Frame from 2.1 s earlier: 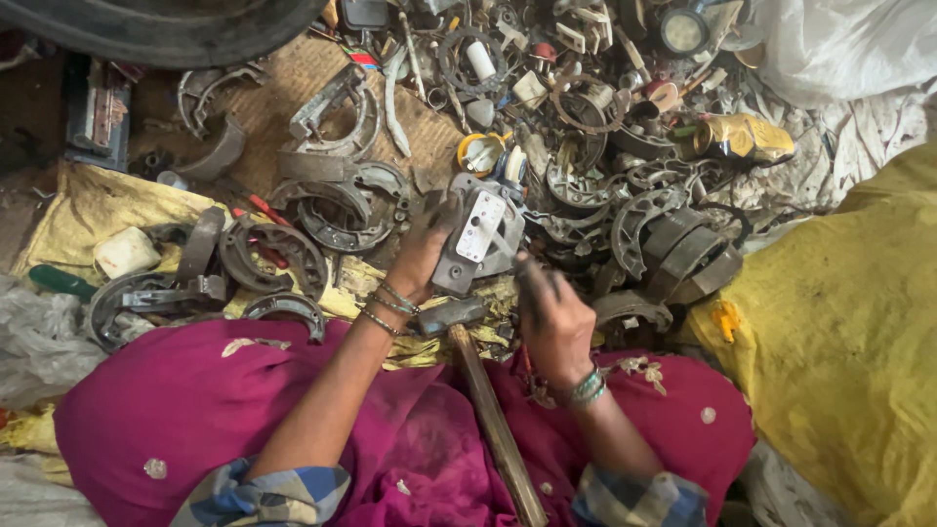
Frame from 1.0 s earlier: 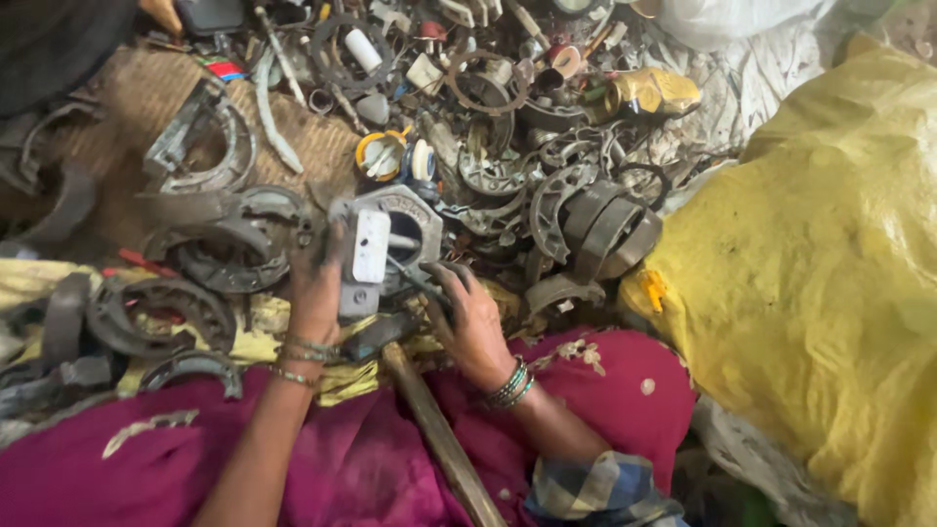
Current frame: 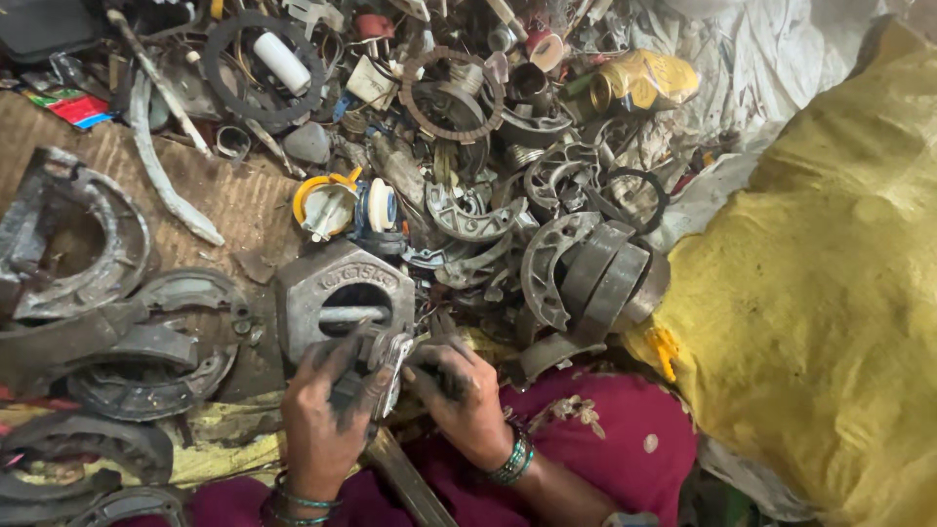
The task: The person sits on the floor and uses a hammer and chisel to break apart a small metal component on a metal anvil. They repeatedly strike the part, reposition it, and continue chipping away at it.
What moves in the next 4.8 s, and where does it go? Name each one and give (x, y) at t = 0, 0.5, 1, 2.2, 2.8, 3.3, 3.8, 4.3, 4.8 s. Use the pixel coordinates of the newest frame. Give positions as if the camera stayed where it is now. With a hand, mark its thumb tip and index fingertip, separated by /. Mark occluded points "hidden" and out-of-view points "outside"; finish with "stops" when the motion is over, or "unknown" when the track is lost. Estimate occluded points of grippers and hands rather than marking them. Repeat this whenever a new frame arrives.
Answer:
grey finned metal component with white label: (376, 372) (371, 370) (379, 351) (363, 344) (386, 351) (385, 350) (336, 390) (399, 376) (364, 341)
left hand: (387, 369)/(360, 329) (378, 363)/(353, 324) (377, 344)/(357, 310) (356, 346)/(345, 313) (381, 332)/(368, 304) (398, 351)/(375, 320) (347, 391)/(316, 360) (316, 450)/(281, 422) (410, 356)/(373, 317)
right hand: (409, 373)/(416, 359) (425, 349)/(424, 332) (588, 49)/(606, 33) (632, 112)/(667, 102) (656, 94)/(703, 66) (835, 464)/(899, 451) (638, 519)/(642, 496) (530, 456)/(516, 427) (599, 91)/(585, 72)

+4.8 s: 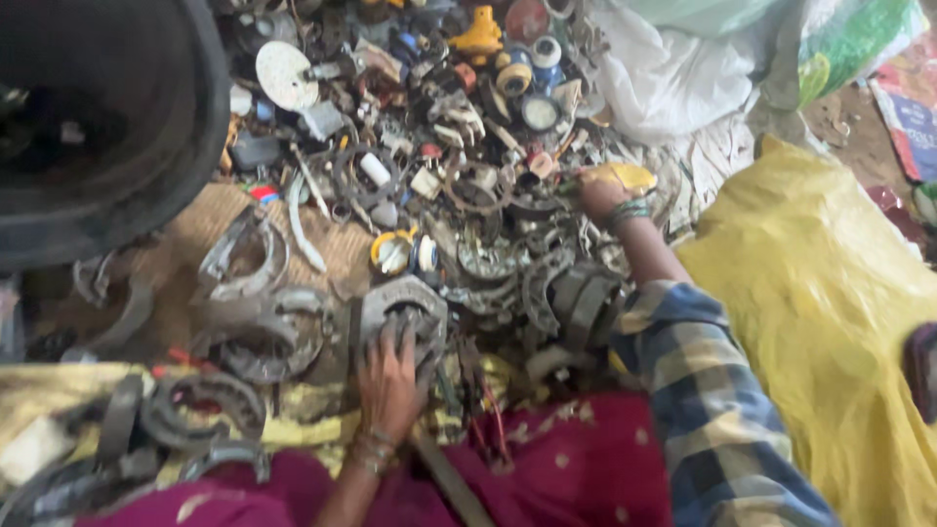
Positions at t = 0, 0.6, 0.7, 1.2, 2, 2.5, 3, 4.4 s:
grey finned metal component with white label: (401, 335) (411, 334) (409, 334) (361, 354) (377, 356) stops
screwdriver with bright green handle: hidden hidden (600, 171) (598, 243) (447, 358) (447, 358) (445, 358) (446, 373)
left hand: (435, 360)/(410, 321) (436, 359)/(408, 309) (436, 359)/(406, 311) (328, 333)/(373, 323) (372, 337)/(370, 323) (375, 338)/(374, 327) (374, 342)/(363, 313) (379, 345)/(367, 321)
right hand: (583, 194)/(573, 184) (572, 195)/(571, 180) (592, 176)/(594, 163) (622, 250)/(603, 239) (452, 363)/(449, 345) (452, 363)/(447, 346) (451, 362)/(443, 350) (460, 365)/(436, 378)

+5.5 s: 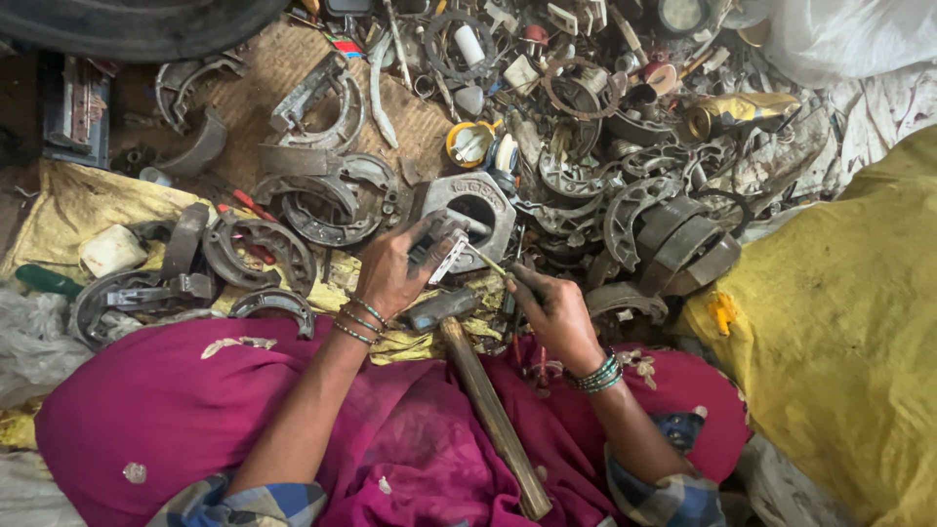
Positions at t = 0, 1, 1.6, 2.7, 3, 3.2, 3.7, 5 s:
grey finned metal component with white label: (441, 249) (438, 251) (440, 250) (415, 238) stops
screwdriver with bright green handle: (511, 278) (503, 281) (505, 282) (478, 299) (474, 301) (473, 301) (472, 305) (462, 304)
left hand: (452, 245)/(441, 214) (449, 242)/(435, 218) (453, 246)/(439, 218) (408, 206)/(417, 202) (411, 211)/(410, 193) (411, 212)/(411, 194) (432, 226)/(413, 197) (434, 233)/(413, 206)
right hand: (513, 283)/(514, 265) (501, 283)/(501, 273) (503, 287)/(507, 277) (482, 303)/(470, 287) (476, 307)/(463, 292) (476, 308)/(466, 291) (472, 311)/(467, 290) (457, 336)/(458, 288)

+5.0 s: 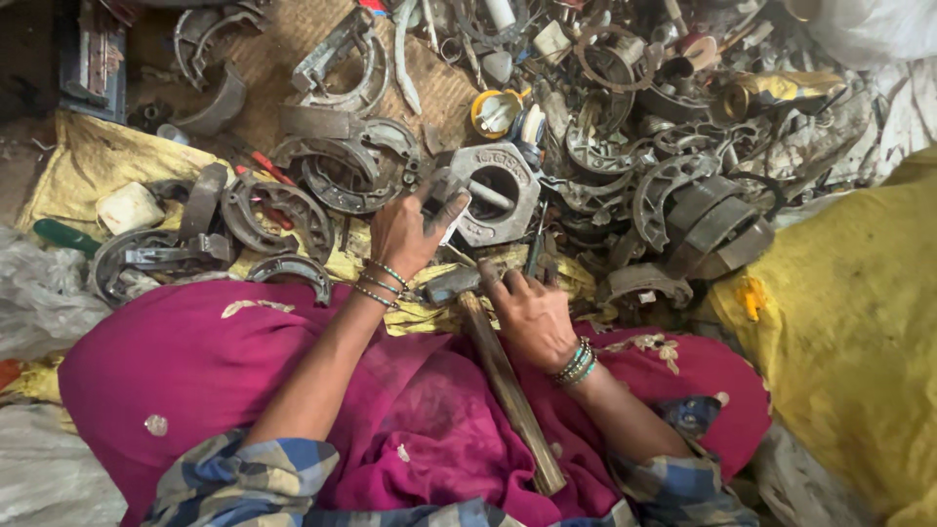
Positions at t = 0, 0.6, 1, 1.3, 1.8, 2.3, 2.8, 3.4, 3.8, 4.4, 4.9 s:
grey finned metal component with white label: (444, 209) (445, 207) (442, 207) (442, 210) (444, 209) (453, 216) (453, 195) (454, 221) (452, 228) (451, 231) (456, 240)
screwdriver with bright green handle: (489, 274) (490, 276) (488, 271) (494, 268) (512, 255) (510, 259) (494, 263) (509, 262) (500, 269) (501, 267) (512, 270)
left hand: (464, 201)/(442, 174) (469, 205)/(444, 173) (466, 202)/(443, 174) (453, 188)/(440, 176) (432, 175)/(455, 181) (448, 183)/(456, 182) (485, 208)/(441, 162) (422, 189)/(444, 175) (434, 199)/(442, 173) (413, 190)/(441, 174) (433, 220)/(435, 189)
right hand: (482, 306)/(485, 258) (494, 276)/(492, 287) (491, 290)/(491, 266) (488, 280)/(493, 254) (515, 267)/(502, 253) (514, 265)/(505, 245) (497, 266)/(497, 244) (511, 273)/(509, 250) (498, 278)/(497, 257) (502, 275)/(500, 254) (513, 284)/(516, 258)

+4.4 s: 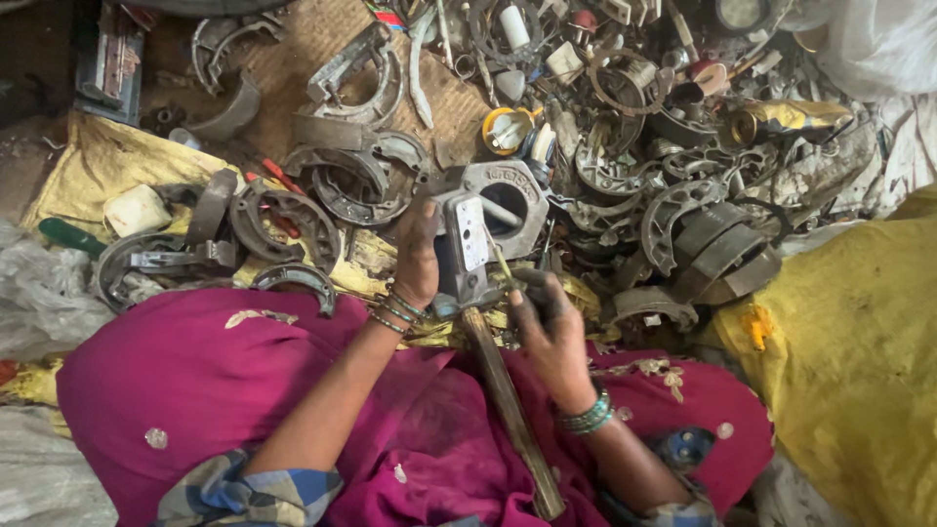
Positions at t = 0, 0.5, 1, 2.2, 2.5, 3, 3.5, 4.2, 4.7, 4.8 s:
grey finned metal component with white label: (464, 247) (468, 255) (469, 257) (482, 249) (509, 273) (507, 260) (497, 262) (484, 251) (455, 235) (461, 237)
screwdriver with bright green handle: (514, 285) (525, 289) (524, 295) (541, 272) (537, 276) (553, 270) (556, 271) (554, 281) (581, 263) (585, 264)
left hand: (427, 206)/(455, 188) (446, 234)/(449, 202) (427, 211)/(482, 209) (517, 277)/(488, 193) (522, 320)/(537, 232) (506, 318)/(515, 209) (491, 292)/(482, 224) (476, 234)/(456, 217) (451, 212)/(434, 234) (453, 218)/(432, 235)
right hand: (514, 294)/(513, 272) (525, 303)/(529, 278) (524, 306)/(528, 278) (552, 272)/(540, 268) (529, 286)/(535, 261) (538, 283)/(541, 261) (542, 284)/(540, 263) (566, 271)/(541, 277) (583, 256)/(569, 257) (587, 252)/(577, 254)

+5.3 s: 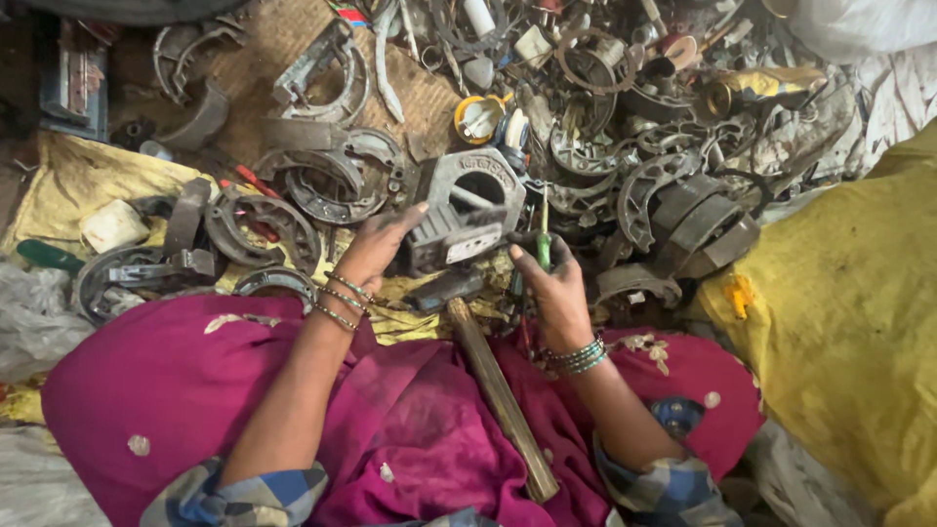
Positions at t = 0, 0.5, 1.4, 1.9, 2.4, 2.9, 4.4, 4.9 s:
grey finned metal component with white label: (457, 239) (495, 272) (456, 460) (446, 518) (447, 525) (456, 479) (418, 234) (419, 233)
screwdriver with bright green handle: (543, 244) (540, 269) (540, 450) outside outside (534, 508) (484, 268) (480, 263)
left hand: (421, 210)/(429, 225) (458, 275)/(480, 275) (404, 418)/(468, 368) (411, 492)/(475, 417) (427, 516)/(473, 431) (470, 515)/(479, 404) (441, 209)/(422, 220) (441, 210)/(421, 217)
right hand: (518, 252)/(525, 238) (534, 262)/(521, 251) (509, 471)/(516, 426) outside/(529, 509) outside/(520, 496) outside/(528, 481) (481, 266)/(477, 269) (488, 277)/(479, 249)

